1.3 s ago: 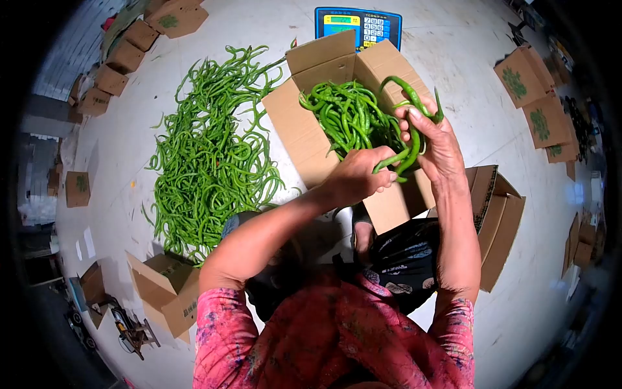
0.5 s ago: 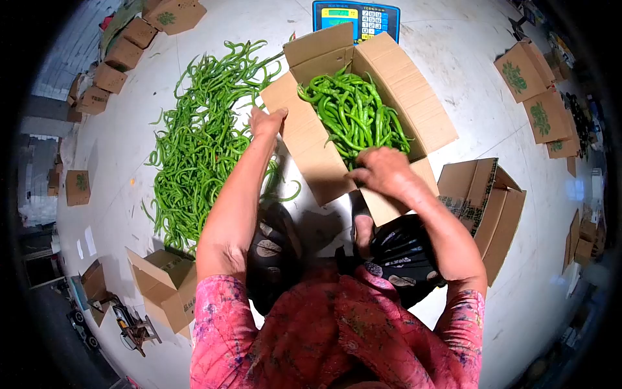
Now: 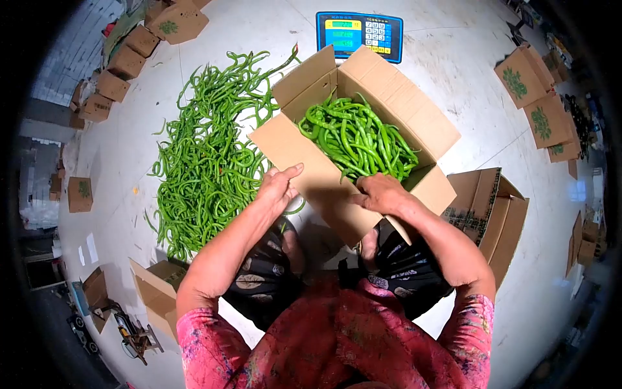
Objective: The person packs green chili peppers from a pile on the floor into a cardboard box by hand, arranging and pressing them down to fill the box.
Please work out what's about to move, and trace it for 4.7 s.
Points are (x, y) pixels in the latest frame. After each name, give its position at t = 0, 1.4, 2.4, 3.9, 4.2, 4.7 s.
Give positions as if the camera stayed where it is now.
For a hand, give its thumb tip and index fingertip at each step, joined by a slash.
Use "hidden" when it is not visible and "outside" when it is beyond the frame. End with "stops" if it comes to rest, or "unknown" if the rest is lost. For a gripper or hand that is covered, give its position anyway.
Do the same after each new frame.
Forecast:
left hand: (300, 168)/(297, 167) (339, 266)/(360, 251) (336, 259)/(349, 244) (269, 221)/(276, 202) (237, 193)/(236, 180) (256, 181)/(255, 173)
right hand: (353, 200)/(364, 193) (362, 236)/(353, 207) (354, 232)/(345, 202) (339, 228)/(330, 209) (329, 230)/(321, 211) (328, 229)/(317, 209)

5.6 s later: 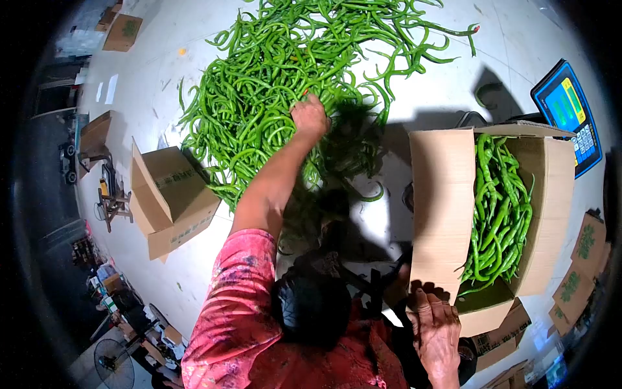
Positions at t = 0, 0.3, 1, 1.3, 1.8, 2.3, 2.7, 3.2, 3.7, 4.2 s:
large bunch of green chili peppers: hidden hidden (296, 134) (248, 141) outside (479, 369) (481, 359) (495, 351) (512, 339) (521, 330)
hooked green chili pepper: hidden hidden hidden hidden hidden outside (560, 346) (533, 356) stops
green chili pepper: hidden hidden hidden hidden hidden hidden hidden (450, 373) (460, 375) (540, 360)
left hand: (328, 121)/(309, 100) (327, 117)/(312, 103) (288, 146)/(284, 114) (251, 168)/(253, 114) outside/(511, 351) (472, 385)/(515, 338) (476, 381)/(519, 321) (510, 363)/(547, 309) (518, 354)/(550, 305) (537, 341)/(565, 290)
right hand: (415, 315)/(423, 290) (413, 312)/(422, 286) (413, 326)/(422, 302) (420, 337)/(430, 315) (479, 367)/(481, 352) (508, 369)/(520, 360) (553, 339)/(558, 318) (454, 362)/(463, 342) (455, 383)/(460, 369) (536, 369)/(532, 358)

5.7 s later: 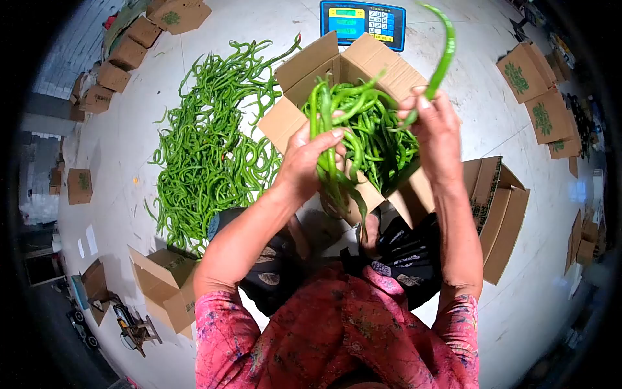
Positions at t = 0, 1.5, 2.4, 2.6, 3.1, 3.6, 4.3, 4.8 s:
large bunch of green chili peppers: (332, 141) (349, 131) (409, 120) (431, 117) (434, 128) (439, 132) (400, 152) (385, 148)
wavy green chili pepper: hidden (326, 77) (298, 77) (310, 72) hidden hidden hidden hidden
long green chili pepper: hidden hidden (309, 132) (312, 131) (321, 122) (348, 141) hidden hidden
green chili pepper: hidden hidden hidden hidden hidden hidden (409, 127) (386, 129)
left hand: (338, 132)/(342, 120) (345, 122)/(353, 103) (297, 99)/(316, 98) (296, 97)/(316, 95) (310, 92)/(322, 105) (322, 100)/(340, 114) (373, 173)/(379, 153) (371, 179)/(372, 166)
right hand: (420, 99)/(410, 92) (348, 139)/(346, 127) (427, 89)/(420, 97) (456, 89)/(447, 96) (458, 95)/(449, 102) (461, 107)/(448, 104) (389, 164)/(393, 149) (378, 168)/(379, 143)

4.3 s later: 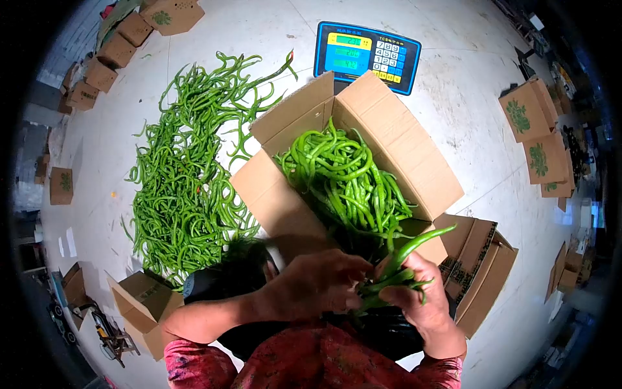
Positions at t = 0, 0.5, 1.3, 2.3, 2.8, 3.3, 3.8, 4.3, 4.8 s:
open cardboard box of peppers: (345, 177) (345, 177) (345, 177) (345, 177) (345, 177) (348, 187) (360, 203) (359, 205) (348, 205)
large bunch of green chili peppers: (391, 277) (374, 264) (409, 247) (417, 237) hidden hidden hidden hidden hidden
green chili pepper: (408, 248) (380, 238) (334, 183) hidden hidden hidden hidden hidden hidden
left hand: (356, 303)/(367, 268) (352, 301)/(356, 281) (327, 224)/(329, 203) (329, 174)/(320, 154) (314, 236)/(319, 219) (281, 219)/(260, 202) (309, 226)/(309, 212) (297, 225)/(297, 211) (282, 210)/(285, 193)
right hand: (375, 293)/(383, 274) (362, 290)/(368, 262) (432, 215)/(417, 203) (437, 206)/(426, 192) (399, 215)/(415, 183) (438, 193)/(447, 187) (434, 239)/(432, 237) (427, 232)/(423, 231) (414, 235)/(411, 232)

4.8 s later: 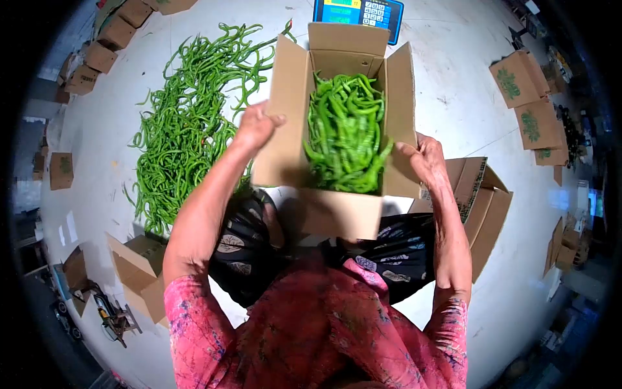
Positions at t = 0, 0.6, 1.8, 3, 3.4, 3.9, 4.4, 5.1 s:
slender green chili pepper: hidden hidden hidden hidden (384, 107) (376, 124) stops
left hand: (287, 117)/(289, 106) (286, 122)/(287, 114) (337, 112)/(344, 99) (352, 117)/(370, 118) (349, 76)/(354, 67) (329, 94)/(347, 89) (344, 88)/(364, 79) (315, 76)/(327, 66)
right hand: (406, 142)/(403, 143) (404, 130)/(402, 134) (410, 126)/(420, 104) (346, 204)/(339, 188) (340, 201)/(339, 178) (349, 205)/(351, 190) (364, 201)/(365, 185) (359, 211)/(360, 188)

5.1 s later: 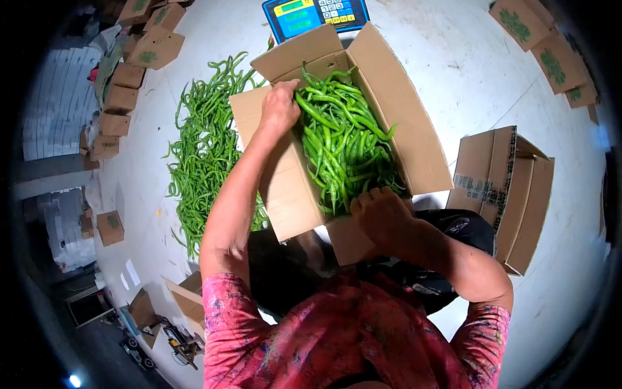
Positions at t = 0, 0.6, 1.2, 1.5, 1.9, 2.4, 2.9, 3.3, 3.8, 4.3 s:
slender green chili pepper: (373, 127) (373, 127) (373, 127) (373, 127) (379, 135) (313, 81) (347, 105) (352, 105) stops
thick green chili pepper: hidden hidden hidden hidden hidden hidden hidden (338, 170) (338, 170) (317, 161)
left hand: (290, 100)/(299, 84) (329, 90)/(329, 72) (312, 115)/(336, 99) (298, 124)/(313, 106) (377, 142)/(381, 124) (294, 75)/(302, 67) (343, 72)/(342, 78) (343, 84)/(336, 76) (335, 204)/(336, 199) (281, 146)/(293, 147)
right hand: (370, 233)/(365, 209) (370, 227)/(367, 213) (373, 232)/(365, 214) (367, 228)/(365, 214) (365, 235)/(360, 220) (368, 232)/(364, 219) (368, 228)/(364, 213) (390, 192)/(391, 177) (400, 175)/(406, 168) (353, 219)/(348, 198)

